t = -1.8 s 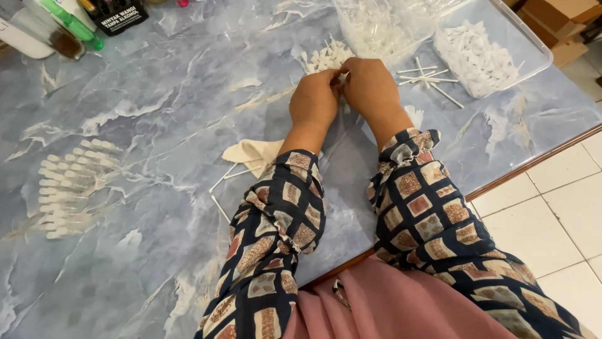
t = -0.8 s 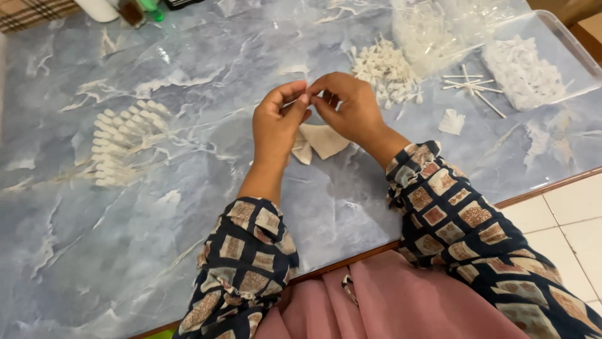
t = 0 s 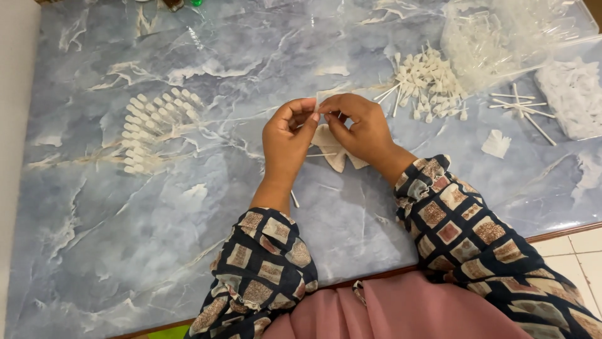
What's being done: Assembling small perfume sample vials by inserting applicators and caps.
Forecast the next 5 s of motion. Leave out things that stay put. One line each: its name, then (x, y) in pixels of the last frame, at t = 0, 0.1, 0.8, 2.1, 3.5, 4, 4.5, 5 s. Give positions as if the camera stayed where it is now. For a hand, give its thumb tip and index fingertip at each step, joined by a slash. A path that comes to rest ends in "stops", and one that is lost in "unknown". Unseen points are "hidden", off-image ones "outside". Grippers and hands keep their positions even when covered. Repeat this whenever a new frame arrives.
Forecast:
white applicator cap with thin wand: (317, 107) (317, 107) (316, 107) (326, 104) (318, 104) (324, 104) (308, 107) (304, 107)
left hand: (316, 115)/(312, 101) (317, 116)/(314, 103) (311, 113)/(310, 102) (324, 119)/(322, 107) (315, 113)/(308, 98) (324, 119)/(319, 104) (310, 109)/(307, 94) (307, 108)/(303, 95)
right hand: (326, 115)/(322, 110) (327, 111)/(324, 101) (328, 104)/(324, 101) (328, 104)/(326, 95) (332, 100)/(329, 97) (329, 103)/(326, 98) (332, 113)/(332, 106) (326, 129)/(330, 126)

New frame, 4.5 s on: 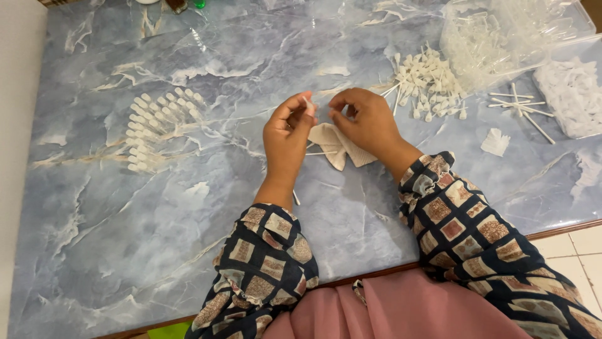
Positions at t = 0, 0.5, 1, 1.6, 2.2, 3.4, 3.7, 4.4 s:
white applicator cap with thin wand: (309, 106) (304, 107) (327, 114) (325, 113) (325, 113) (314, 114) stops
left hand: (310, 108)/(307, 93) (307, 107)/(304, 94) (328, 124)/(321, 100) (326, 126)/(317, 101) (326, 128)/(317, 102) (318, 114)/(313, 106) (320, 115)/(315, 108) (315, 112)/(311, 106)
right hand: (332, 113)/(332, 106) (327, 128)/(331, 126) (332, 112)/(336, 113) (324, 116)/(326, 104) (328, 112)/(332, 91) (324, 131)/(324, 111) (316, 130)/(319, 113) (328, 122)/(330, 113)

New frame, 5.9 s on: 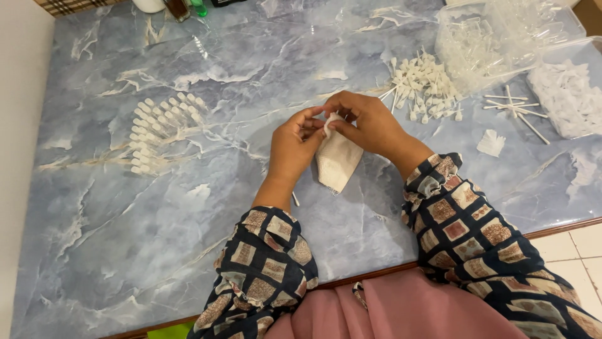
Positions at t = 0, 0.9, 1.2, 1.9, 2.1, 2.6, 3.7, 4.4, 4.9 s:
white applicator cap with thin wand: (323, 123) (315, 120) (319, 118) (328, 106) (327, 106) (333, 111) (327, 105) (318, 105) (316, 106)
small clear sample vial: hidden hidden hidden hidden hidden (318, 122) (328, 115) (315, 114) (314, 114)
left hand: (326, 131)/(321, 108) (314, 125)/(312, 108) (318, 123)/(313, 106) (311, 120)/(307, 95) (319, 127)/(315, 97) (324, 127)/(324, 111) (327, 119)/(327, 107) (316, 119)/(313, 105) (315, 122)/(312, 108)
right hand: (329, 124)/(326, 110) (331, 127)/(328, 115) (324, 124)/(322, 114) (332, 107)/(328, 105) (333, 110)/(331, 99) (337, 110)/(332, 107) (328, 125)/(326, 98) (327, 132)/(317, 95) (325, 134)/(317, 97)

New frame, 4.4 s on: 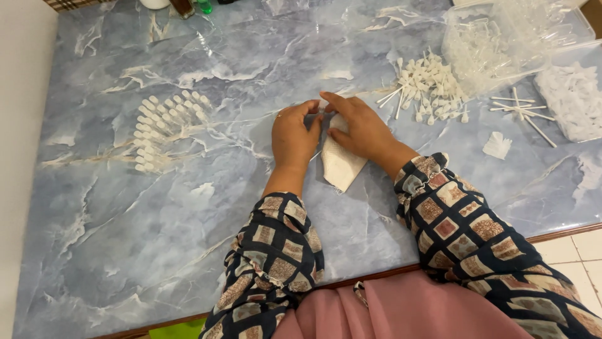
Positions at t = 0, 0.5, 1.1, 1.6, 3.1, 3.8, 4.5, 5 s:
white applicator cap with thin wand: (324, 105) (322, 105) (323, 102) (322, 99) (322, 96) (328, 103) (236, 90) (223, 99)
small clear sample vial: (320, 113) (319, 113) (318, 109) (313, 105) (327, 105) (325, 112) (237, 102) (227, 108)
left hand: (321, 118)/(318, 104) (319, 121)/(317, 108) (323, 116)/(319, 99) (318, 110)/(313, 92) (327, 115)/(319, 96) (324, 116)/(322, 99) (229, 118)/(226, 88) (216, 122)/(225, 104)
right hand: (332, 131)/(323, 95) (330, 134)/(322, 96) (331, 121)/(324, 91) (331, 120)/(328, 92) (332, 108)/(332, 89) (330, 114)/(330, 91) (244, 107)/(238, 85) (233, 116)/(225, 92)

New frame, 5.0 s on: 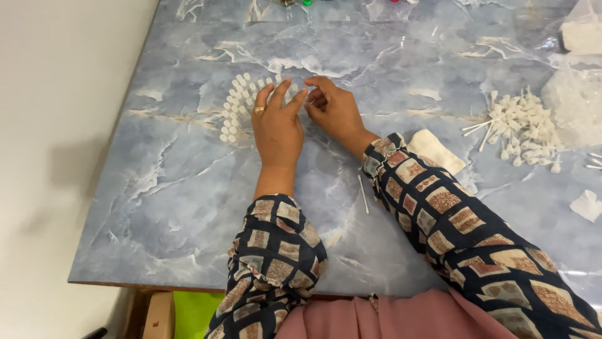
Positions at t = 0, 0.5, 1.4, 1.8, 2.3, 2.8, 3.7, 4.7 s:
left hand: (293, 109)/(305, 94) (287, 119)/(299, 97) (287, 114)/(295, 94) (288, 114)/(296, 94) (325, 111)/(342, 95) (404, 136)/(413, 117) (405, 148)/(410, 129) (551, 79)/(563, 50)
right hand: (308, 106)/(306, 83) (305, 107)/(303, 83) (301, 109)/(300, 83) (300, 106)/(299, 89) (333, 87)/(325, 73) (410, 131)/(409, 121) (402, 143)/(408, 139) (544, 61)/(543, 63)

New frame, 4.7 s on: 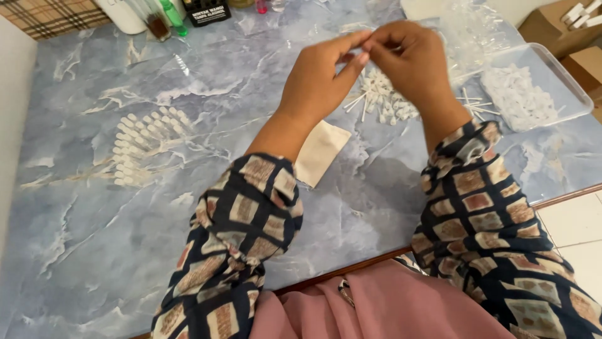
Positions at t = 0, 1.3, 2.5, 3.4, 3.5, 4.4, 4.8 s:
small clear sample vial: hidden hidden (350, 77) (297, 106) (297, 106) (294, 100) (290, 96)
left hand: (367, 56)/(371, 32) (406, 59)/(422, 65) (348, 86)/(346, 70) (296, 121)/(292, 96) (296, 122)/(293, 96) (295, 111)/(285, 92) (290, 105)/(278, 92)
right hand: (367, 43)/(367, 45) (436, 52)/(426, 44) (352, 90)/(351, 76) (297, 115)/(292, 97) (298, 116)/(293, 99) (299, 111)/(294, 87) (299, 104)/(296, 86)

